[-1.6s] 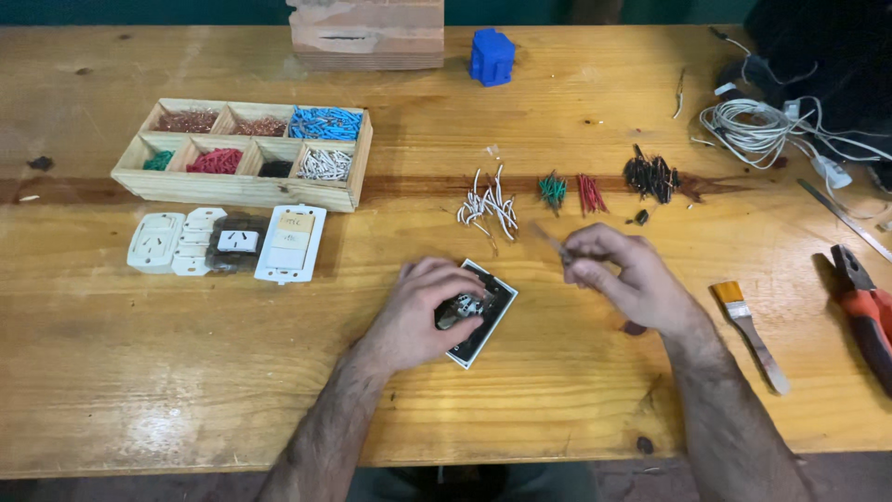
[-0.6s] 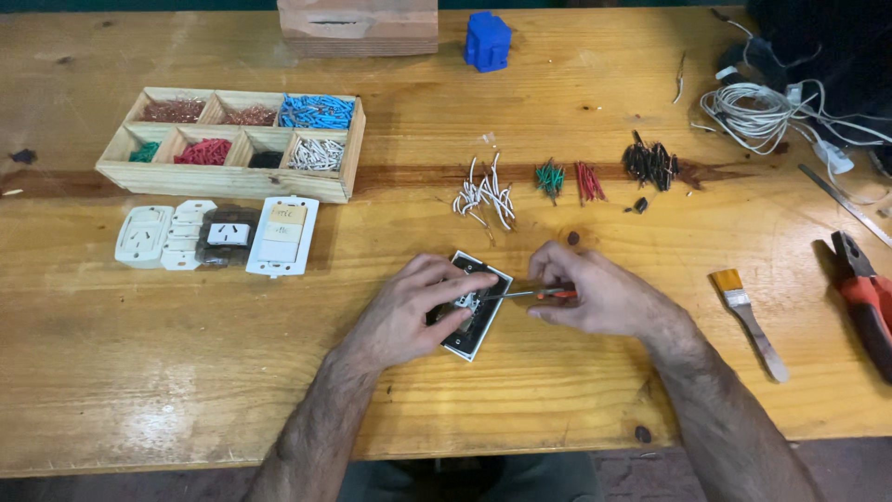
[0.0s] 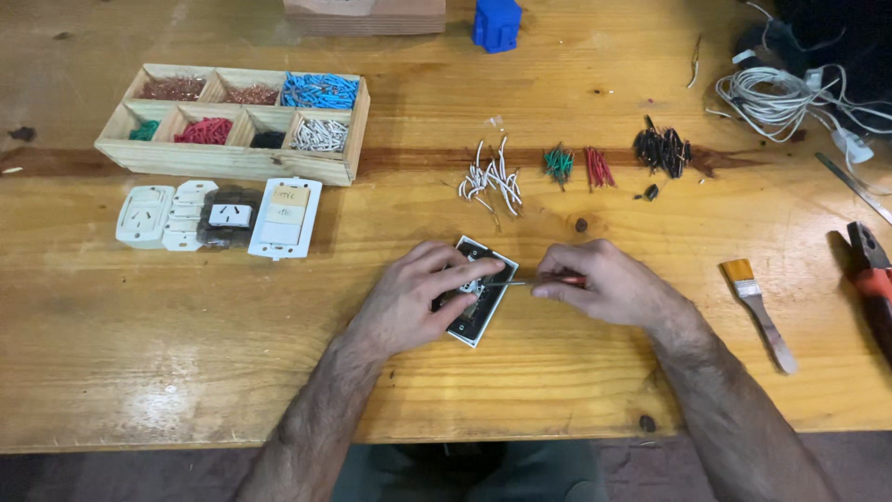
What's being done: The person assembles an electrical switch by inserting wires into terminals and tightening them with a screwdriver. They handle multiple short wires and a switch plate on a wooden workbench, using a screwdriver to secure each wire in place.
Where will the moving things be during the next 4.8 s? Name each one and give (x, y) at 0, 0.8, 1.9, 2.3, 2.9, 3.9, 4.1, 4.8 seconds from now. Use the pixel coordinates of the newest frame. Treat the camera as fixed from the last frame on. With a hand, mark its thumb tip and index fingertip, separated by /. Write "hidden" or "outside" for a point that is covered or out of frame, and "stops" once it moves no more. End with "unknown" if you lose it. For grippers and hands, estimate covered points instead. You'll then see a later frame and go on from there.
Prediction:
right hand: (539, 297)/(543, 281) (538, 289)/(540, 281) (528, 305)/(526, 283) (528, 289)/(526, 291) (535, 297)/(534, 287) (536, 297)/(541, 283) (534, 291)/(541, 292) (542, 305)/(544, 282)

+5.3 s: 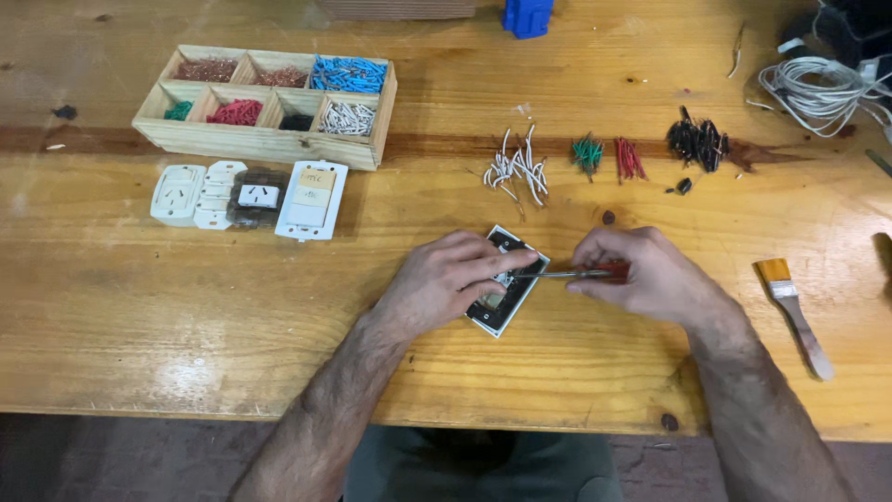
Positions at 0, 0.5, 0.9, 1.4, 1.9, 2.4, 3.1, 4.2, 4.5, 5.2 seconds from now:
left hand: (507, 290)/(534, 257) (506, 291)/(532, 259) (505, 291)/(532, 257) (506, 288)/(530, 256) (502, 260)/(509, 241) (491, 289)/(500, 251) (496, 288)/(505, 261) (507, 290)/(504, 270) (505, 291)/(502, 270) (505, 298)/(506, 274)

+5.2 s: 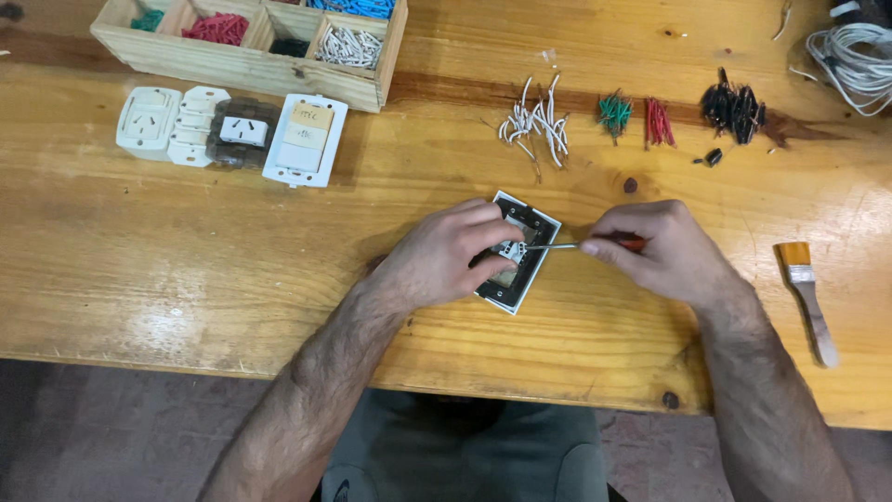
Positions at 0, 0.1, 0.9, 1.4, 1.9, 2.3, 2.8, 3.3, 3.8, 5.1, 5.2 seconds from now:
orange-handled screwdriver: (585, 245) (585, 245) (584, 246) (584, 249) (582, 249) (584, 250) (583, 250) (582, 252) (582, 250) (603, 239) (614, 225)
left hand: (515, 265)/(520, 239) (515, 266)/(519, 239) (514, 263)/(525, 240) (516, 267)/(528, 243) (515, 264)/(528, 243) (516, 267)/(527, 244) (518, 266)/(532, 244) (516, 266)/(530, 244) (517, 266)/(531, 244) (517, 265)/(523, 216) (478, 224)/(513, 197)
right hand: (585, 248)/(587, 247) (582, 254)/(593, 247) (576, 261)/(586, 244) (572, 266)/(585, 246) (576, 266)/(585, 250) (573, 270)/(585, 249) (576, 267)/(586, 246) (573, 256)/(579, 258) (575, 269)/(585, 251) (596, 263)/(600, 240) (602, 249)/(607, 228)

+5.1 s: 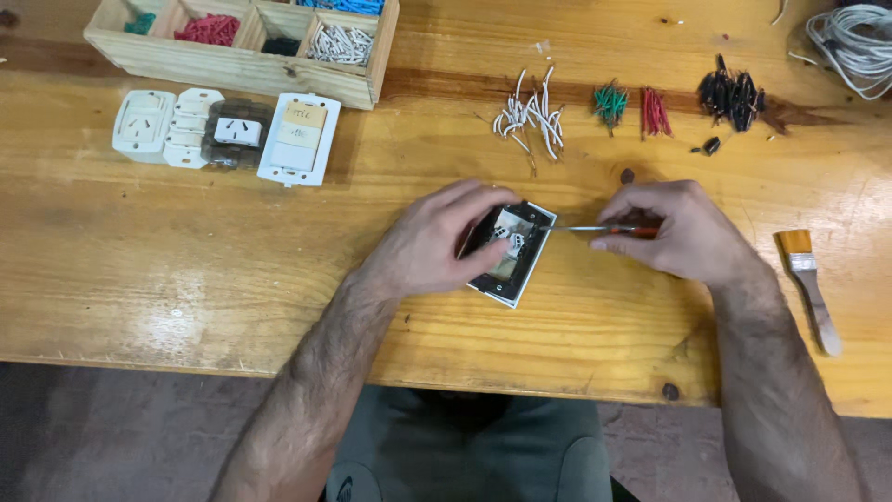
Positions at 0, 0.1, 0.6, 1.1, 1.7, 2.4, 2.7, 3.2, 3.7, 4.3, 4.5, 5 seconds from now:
orange-handled screwdriver: (599, 229) (611, 215) (608, 202) stops
left hand: (513, 257)/(517, 207) (472, 217)/(506, 188) (516, 217)/(528, 208) (521, 215)/(513, 173) (533, 220)/(524, 187) (533, 225)/(531, 196) (533, 222)/(530, 195) (533, 227)/(534, 202) (534, 228)/(537, 205) (536, 231)/(540, 207) (533, 234)/(540, 211) (533, 235)/(543, 218)
right hand: (593, 253)/(597, 231) (599, 240)/(603, 218) (589, 208)/(597, 189) (538, 243)/(533, 236) (539, 235)/(541, 231) (541, 236)/(540, 237) stops

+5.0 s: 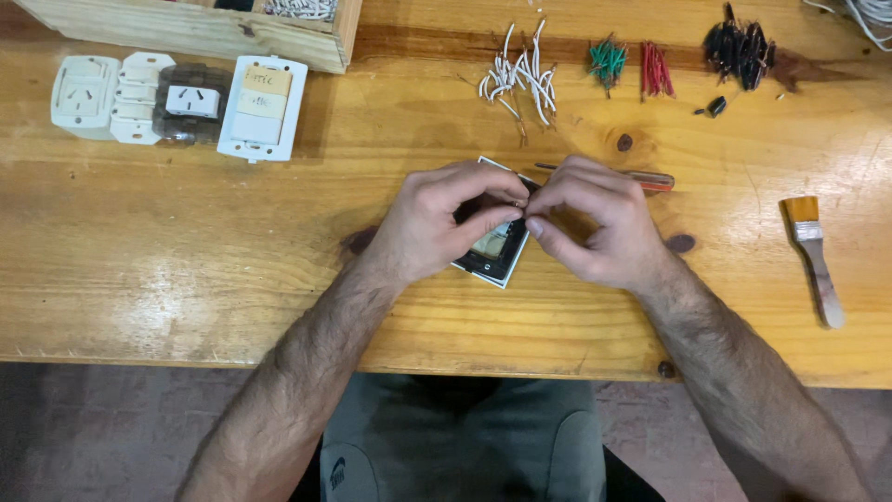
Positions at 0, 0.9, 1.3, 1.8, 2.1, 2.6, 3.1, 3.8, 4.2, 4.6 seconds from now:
orange-handled screwdriver: (606, 174) (606, 174) (606, 174) (606, 174) (601, 173) (614, 177) (606, 181) (596, 197) (590, 198) (576, 208)
short black wire: (525, 209) (522, 210) (525, 212) (525, 209) (521, 202) (514, 190) (507, 177) (510, 189) (507, 187) hidden
left hand: (520, 212)/(531, 193) (523, 214)/(530, 197) (523, 218)/(535, 206) (521, 219)/(531, 202) (509, 248)/(515, 169) (503, 228)/(505, 195) (504, 212)/(505, 185) (505, 217)/(507, 191) (495, 215)/(498, 187) (492, 220)/(495, 189)
right hand: (525, 219)/(528, 217) (525, 221)/(530, 212) (524, 223)/(531, 211) (534, 216)/(539, 208) (565, 193)/(572, 174) (601, 188)/(604, 164) (607, 195)/(602, 169) (596, 215)/(590, 187) (584, 220)/(599, 187) (574, 231)/(583, 196)

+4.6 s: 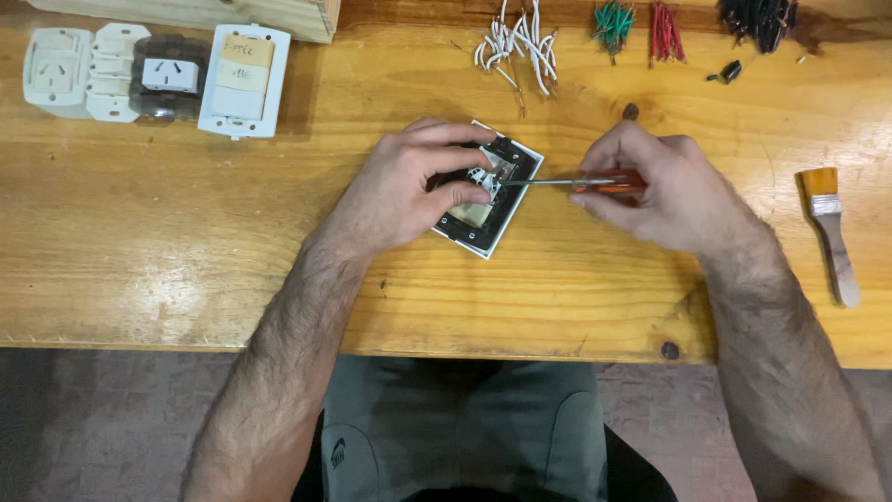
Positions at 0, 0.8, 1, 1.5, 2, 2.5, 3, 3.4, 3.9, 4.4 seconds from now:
left hand: (488, 196)/(492, 164) (491, 199)/(513, 165) (490, 189)/(515, 169) (491, 194)/(515, 171) (490, 192)/(514, 169) (478, 186)/(511, 170) (477, 184)/(511, 165) (487, 191)/(512, 166) (495, 188)/(519, 164) (491, 199)/(523, 164)
right hand: (575, 208)/(586, 171) (571, 204)/(585, 183) (572, 205)/(580, 181) (569, 194)/(576, 187) (566, 196)/(572, 189) (564, 200)/(570, 191) (565, 199)/(575, 199) (565, 206)/(580, 183) (557, 211)/(575, 191) (558, 221)/(567, 191)

